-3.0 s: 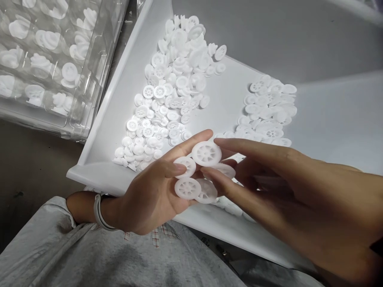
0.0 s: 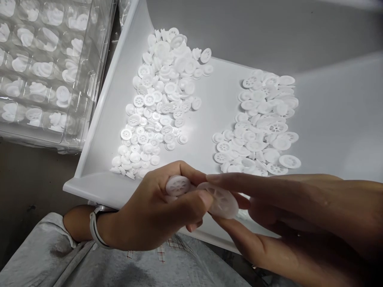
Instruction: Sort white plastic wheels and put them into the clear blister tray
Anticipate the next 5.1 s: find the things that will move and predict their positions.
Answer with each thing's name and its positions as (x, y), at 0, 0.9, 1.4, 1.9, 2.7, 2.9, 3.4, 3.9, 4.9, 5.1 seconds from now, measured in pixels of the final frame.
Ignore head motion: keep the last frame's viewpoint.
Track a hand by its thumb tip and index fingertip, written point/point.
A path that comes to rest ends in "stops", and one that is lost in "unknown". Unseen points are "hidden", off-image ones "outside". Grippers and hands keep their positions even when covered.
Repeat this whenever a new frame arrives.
handful of white plastic wheels: (178, 187) (178, 192) (176, 191) (172, 188) (173, 184) (164, 171) (175, 177) (173, 176) (180, 179) (181, 181)
white spoked plastic wheel: (218, 200) (220, 205) (215, 198) (222, 193) hidden hidden hidden hidden hidden hidden
small bunch of white plastic wheels: hidden (292, 226) (290, 215) (287, 202) hidden (249, 58) (234, 157) (256, 178) (252, 164) (252, 164)
left hand: (212, 197)/(208, 195) (224, 200)/(207, 199) (221, 211)/(203, 195) (215, 184)/(210, 191) (172, 157)/(184, 136) (159, 151)/(170, 128) (176, 167)/(179, 130) (155, 146)/(174, 128) (169, 155)/(187, 135) (171, 156)/(216, 141)

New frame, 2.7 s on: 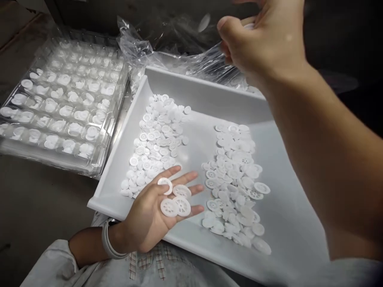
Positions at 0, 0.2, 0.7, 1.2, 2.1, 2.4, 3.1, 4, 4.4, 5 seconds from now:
handful of white plastic wheels: (175, 199) (168, 190) (176, 195) (174, 195) (179, 197) (180, 198) (175, 193) (177, 188) (176, 189) (172, 183)
small bunch of white plastic wheels: (248, 27) (206, 132) (208, 181) (219, 193) (217, 186) (218, 186) hidden hidden hidden hidden
left hand: (173, 180)/(179, 166) (165, 175)/(170, 160) (176, 187)/(176, 162) (162, 172)/(172, 160) (171, 178)/(181, 166) (173, 179)/(199, 171) (167, 179)/(177, 164) (164, 176)/(175, 162) (164, 178)/(173, 161) (158, 175)/(166, 159)
right hand: (226, 27)/(231, 5) (197, 130)/(181, 120) (186, 185)/(181, 177) (194, 201)/(187, 187) (189, 190)/(186, 178) (189, 188)/(186, 179) (189, 208)/(180, 198) (194, 221)/(181, 215) (183, 215)/(183, 223) (192, 216)/(189, 219)

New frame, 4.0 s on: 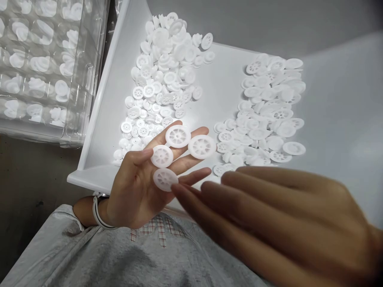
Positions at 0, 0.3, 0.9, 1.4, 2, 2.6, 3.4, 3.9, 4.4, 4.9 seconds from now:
handful of white plastic wheels: (178, 155) (178, 155) (172, 148) (172, 147) (174, 149) (172, 152) (179, 160) (186, 161) (183, 161) (181, 159)
small bunch of white plastic wheels: hidden hidden hidden hidden (243, 154) (234, 151) (230, 151) (240, 142) (231, 156) (221, 170)
left hand: (158, 140)/(179, 120) (159, 142)/(176, 119) (149, 138)/(166, 117) (148, 137)/(166, 117) (149, 138)/(173, 115) (145, 139)/(174, 114) (159, 142)/(192, 118) (169, 146)/(205, 124) (163, 143)/(193, 124) (166, 144)/(192, 123)
right hand: (201, 196)/(181, 191) (185, 189)/(184, 198) (198, 189)/(193, 193) (197, 149)/(193, 134) (195, 154)/(187, 131) (194, 157)/(191, 144) (188, 156)/(180, 141) (187, 145)/(193, 127) (185, 173)/(183, 161) (182, 178)/(167, 168)

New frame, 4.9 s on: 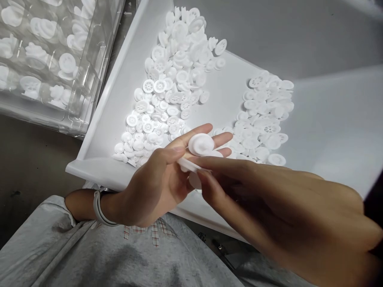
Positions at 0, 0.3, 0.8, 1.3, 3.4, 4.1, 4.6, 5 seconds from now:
handful of white plastic wheels: (197, 159) (195, 160) (197, 159) (190, 151) hidden outside outside outside
small bunch of white plastic wheels: (253, 174) (246, 182) hidden hidden (239, 156) hidden hidden hidden
left hand: (191, 140)/(209, 123) (184, 140)/(211, 122) (187, 141)/(207, 121) (175, 137)/(196, 113) unknown
right hand: (199, 178)/(188, 166) (202, 167)/(201, 164) (197, 197)/(183, 168) (206, 188)/(195, 169) (223, 118)/(197, 144) (207, 144)/(189, 162) (199, 147)/(187, 161) (196, 150)/(191, 164)

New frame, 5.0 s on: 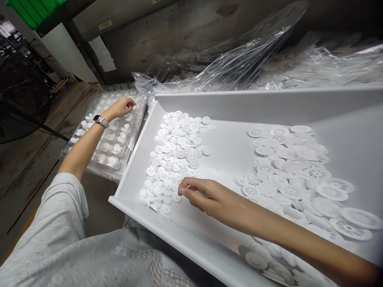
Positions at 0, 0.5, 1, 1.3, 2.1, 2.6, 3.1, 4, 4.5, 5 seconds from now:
handful of white plastic wheels: hidden hidden hidden hidden hidden hidden hidden (179, 147) (176, 149) (185, 140)
left hand: (137, 108)/(136, 106) (137, 109)/(135, 105) (130, 110)/(134, 109) (126, 126)/(133, 125) (112, 161)/(124, 160) (114, 173)/(130, 170) (107, 181)/(122, 177) (130, 220)/(142, 221) (141, 227)/(151, 229) (131, 220)/(141, 221)
right hand: (179, 188)/(186, 202) (179, 187)/(184, 201) (175, 198)/(178, 188) (168, 205)/(167, 187) (179, 152)/(188, 131) (175, 171)/(176, 153) (180, 155)/(193, 129) (171, 148)/(175, 141) (168, 152)/(171, 144) (172, 138)/(174, 132)

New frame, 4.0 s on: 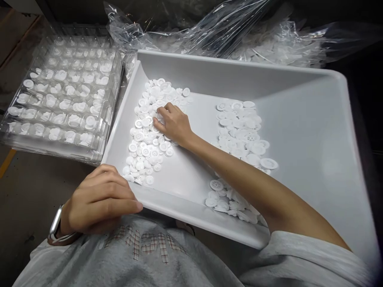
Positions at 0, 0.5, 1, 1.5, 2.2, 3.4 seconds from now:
handful of white plastic wheels: (160, 119) (158, 120) (169, 110) (137, 179) (153, 169) (164, 168)
left hand: (125, 206)/(142, 206) (140, 210)/(154, 212) (130, 209)/(149, 211) (136, 155)/(152, 143) (147, 151)/(150, 157) (154, 153)/(169, 140)
right hand: (153, 120)/(157, 112) (149, 124)/(152, 116) (156, 107)/(158, 102) (124, 173)/(130, 175) (167, 159)/(149, 155) (190, 163)/(183, 165)

